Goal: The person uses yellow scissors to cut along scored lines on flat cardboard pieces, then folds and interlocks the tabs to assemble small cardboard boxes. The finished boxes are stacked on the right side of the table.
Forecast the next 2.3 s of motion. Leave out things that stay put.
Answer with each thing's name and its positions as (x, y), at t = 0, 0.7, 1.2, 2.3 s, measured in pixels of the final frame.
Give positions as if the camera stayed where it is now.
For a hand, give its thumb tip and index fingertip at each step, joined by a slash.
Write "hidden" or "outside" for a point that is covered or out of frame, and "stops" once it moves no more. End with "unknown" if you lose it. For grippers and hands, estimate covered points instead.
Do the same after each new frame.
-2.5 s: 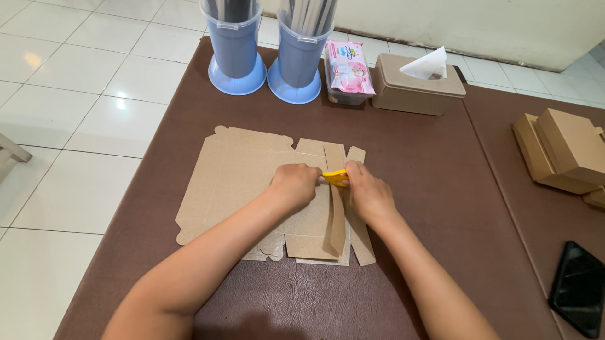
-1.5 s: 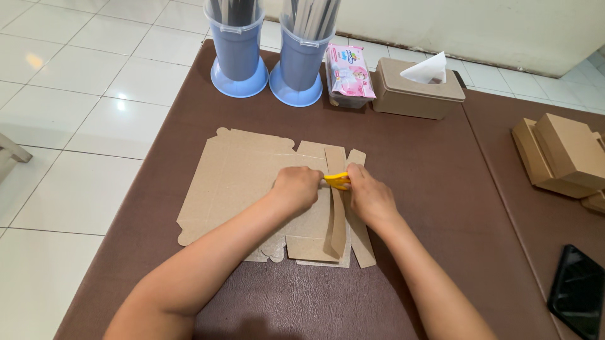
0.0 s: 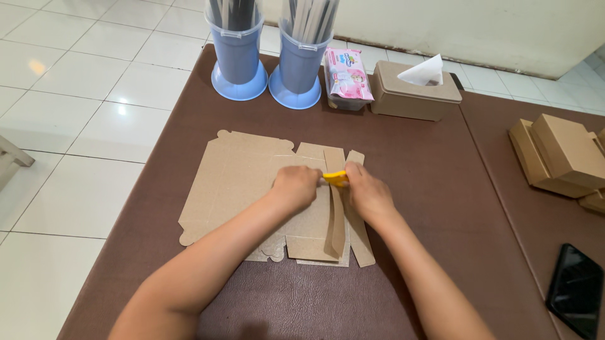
right hand: (355, 183)/(350, 172) (355, 188)/(350, 178) (353, 187)/(349, 178) (350, 194)/(351, 185)

